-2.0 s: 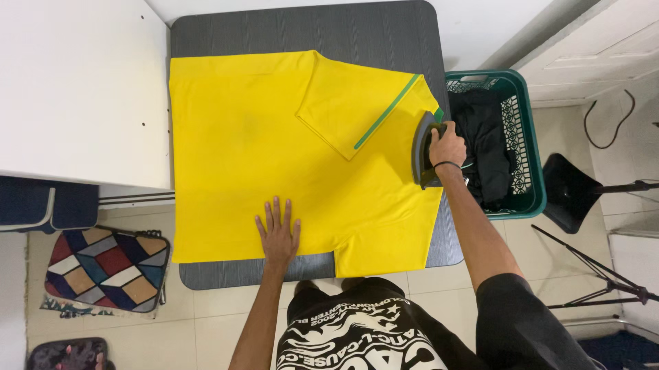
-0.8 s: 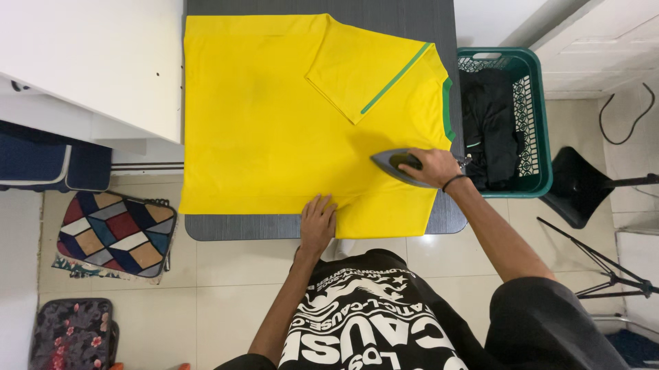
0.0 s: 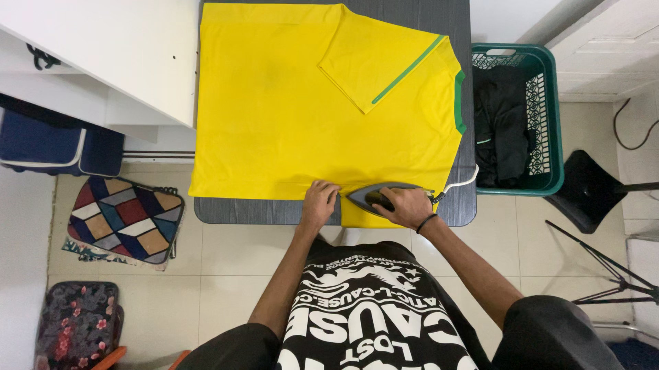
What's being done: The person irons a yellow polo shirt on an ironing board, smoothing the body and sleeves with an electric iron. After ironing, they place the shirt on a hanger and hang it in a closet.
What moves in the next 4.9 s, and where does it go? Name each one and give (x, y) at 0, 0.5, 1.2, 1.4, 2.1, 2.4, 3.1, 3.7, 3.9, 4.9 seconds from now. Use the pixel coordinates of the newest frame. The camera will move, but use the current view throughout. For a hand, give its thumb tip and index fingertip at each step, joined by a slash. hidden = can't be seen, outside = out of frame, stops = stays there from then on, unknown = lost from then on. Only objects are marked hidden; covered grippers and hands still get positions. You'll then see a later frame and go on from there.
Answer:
gray electric iron: (384, 199) (383, 201) (396, 211) (399, 209) (396, 191) (356, 161) (327, 171) (284, 173) (263, 174) (238, 173)
left hand: (336, 192)/(337, 188) (336, 192)/(337, 187) (337, 195)/(337, 188) (338, 198)/(339, 192) (338, 215)/(340, 197) (332, 216)/(336, 206) (250, 197)/(236, 180) (215, 188)/(201, 171) (209, 190)/(200, 173) (211, 187)/(212, 186)
right hand: (375, 208)/(385, 194) (374, 208)/(384, 196) (388, 225)/(395, 211) (392, 217)/(402, 206) (389, 194)/(400, 183) (348, 173)/(357, 162) (321, 191)/(328, 175) (277, 193)/(287, 178) (257, 193)/(268, 179) (224, 182)/(236, 169)

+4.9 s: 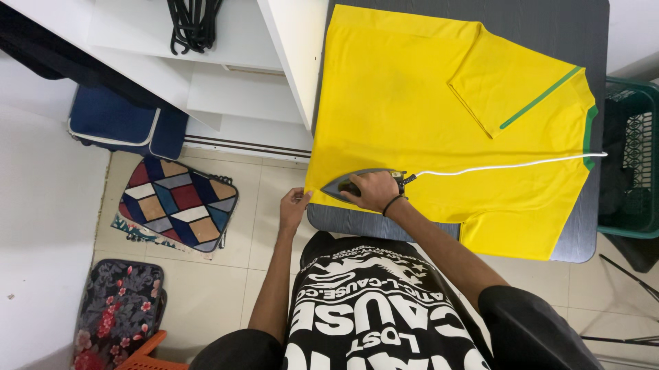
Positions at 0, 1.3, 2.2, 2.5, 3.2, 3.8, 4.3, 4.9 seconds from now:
gray electric iron: (357, 187) (475, 179) (569, 185) (585, 185) (547, 205) (526, 238) stops
left hand: (311, 192)/(309, 191) (358, 187)/(353, 165) (422, 196)/(417, 174) (408, 196)/(398, 176) (467, 227)/(471, 219) (466, 222)/(466, 217) (461, 219)/(459, 214) (461, 215)/(460, 210)
right hand: (343, 194)/(354, 183) (465, 171)/(482, 170) (578, 167)/(595, 175) (602, 167)/(614, 177) (541, 205)/(551, 200) (515, 242)/(530, 237) stops

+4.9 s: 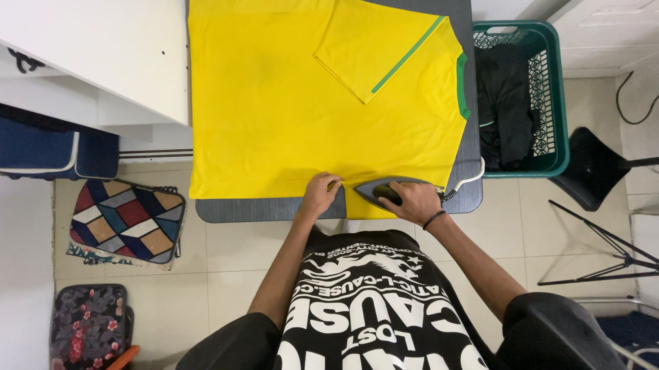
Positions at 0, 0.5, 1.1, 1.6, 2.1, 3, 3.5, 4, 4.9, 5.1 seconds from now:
gray electric iron: (390, 194) (397, 198) (415, 195) (374, 159) (333, 168) (304, 168) (244, 176) (247, 179) (294, 164) (310, 154)
left hand: (340, 184)/(340, 180) (339, 183)/(339, 180) (346, 198)/(346, 188) (346, 214)/(348, 197) (272, 208)/(265, 197) (210, 197)/(189, 188) (203, 196)/(206, 197) (209, 184)/(208, 187) (231, 172)/(221, 151) (232, 171)/(222, 150)
right hand: (381, 200)/(394, 191) (386, 206)/(401, 198) (408, 192)/(425, 190) (365, 167)/(380, 160) (327, 185)/(333, 170) (302, 186)/(308, 171) (236, 191)/(243, 176) (239, 197)/(247, 181) (284, 181)/(297, 166) (298, 166)/(311, 151)

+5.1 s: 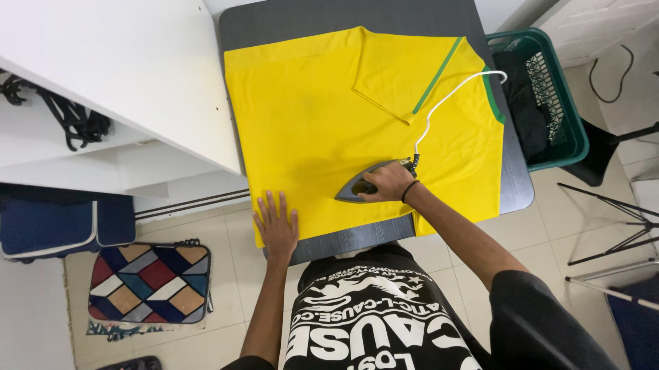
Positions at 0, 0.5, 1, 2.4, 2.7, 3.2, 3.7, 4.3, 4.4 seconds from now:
gray electric iron: (371, 183) (443, 152) (465, 147) (468, 155) (468, 185) (469, 196) (464, 199) stops
left hand: (294, 212)/(281, 194) (295, 211)/(281, 192) (341, 193)/(329, 174) (423, 207)/(419, 193) (415, 206)/(411, 201) (405, 209)/(410, 198) (408, 204)/(408, 199) (402, 204)/(407, 198) (402, 202)/(407, 198)
right hand: (362, 197)/(371, 179) (435, 150)/(450, 142) (462, 138)/(477, 134) (464, 161)/(467, 148) (464, 193)/(467, 178) (464, 205)/(471, 192) (459, 209)/(464, 196) (456, 207)/(463, 195) (458, 216)/(464, 202)

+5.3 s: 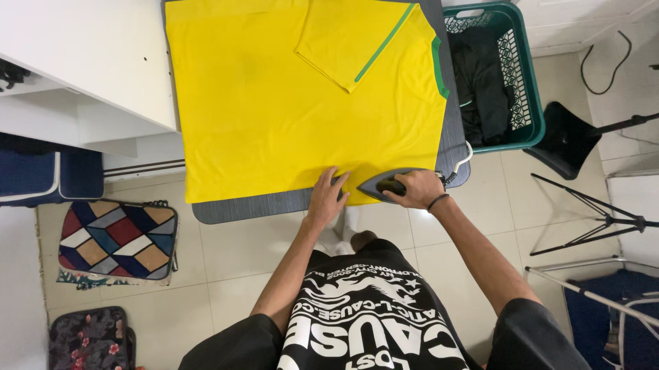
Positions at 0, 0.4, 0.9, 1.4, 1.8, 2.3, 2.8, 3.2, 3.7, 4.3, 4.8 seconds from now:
gray electric iron: (394, 185) (400, 184) (416, 154) (408, 120) (407, 123) (411, 100) (410, 95) (419, 79) (425, 73) (431, 61) (408, 36)
left hand: (348, 193)/(346, 170) (344, 197)/(344, 173) (353, 188)/(349, 169) (359, 185)/(356, 166) (364, 181)/(358, 162) (370, 180)/(363, 165) (370, 170)/(362, 154) (368, 164)/(358, 143) (369, 161)/(357, 140) (357, 114)/(351, 90) (339, 64)/(332, 40)
right hand: (386, 193)/(400, 185) (394, 196)/(407, 185) (410, 162)/(423, 150) (400, 108)/(415, 103) (400, 115)/(414, 109) (405, 86)/(420, 83) (404, 83)/(418, 79) (416, 60)/(433, 58) (423, 54)/(440, 53) (429, 38)/(446, 37) (404, 20)/(420, 18)

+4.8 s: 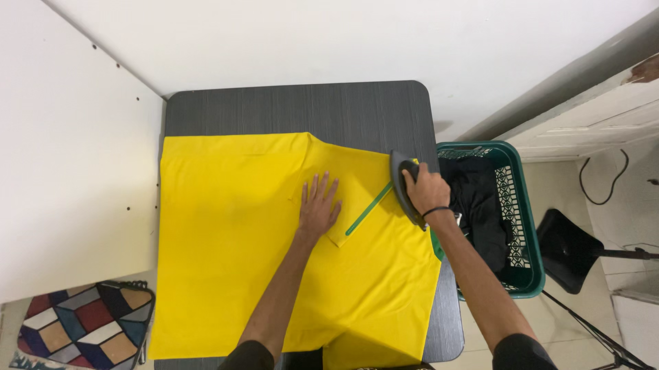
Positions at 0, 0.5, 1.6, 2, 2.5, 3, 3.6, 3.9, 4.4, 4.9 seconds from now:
gray electric iron: (408, 186) (384, 176) (395, 250) (409, 249) (391, 290) (374, 277) (378, 311) (397, 299) (380, 329) (394, 308)
left hand: (340, 201)/(335, 178) (340, 161)/(338, 142) (358, 297)/(352, 272) (352, 319)/(344, 296) (337, 331)/(334, 314) (323, 336)/(323, 323) (322, 331)/(318, 321) stops
right hand: (405, 173)/(421, 170) (381, 161)/(396, 160) (390, 243)/(405, 235) (405, 244)/(419, 234) (386, 297)/(387, 278) (368, 275)/(377, 260) (374, 322)/(376, 302) (392, 300)/(401, 284) (372, 342)/(377, 321) (389, 311)/(397, 297)

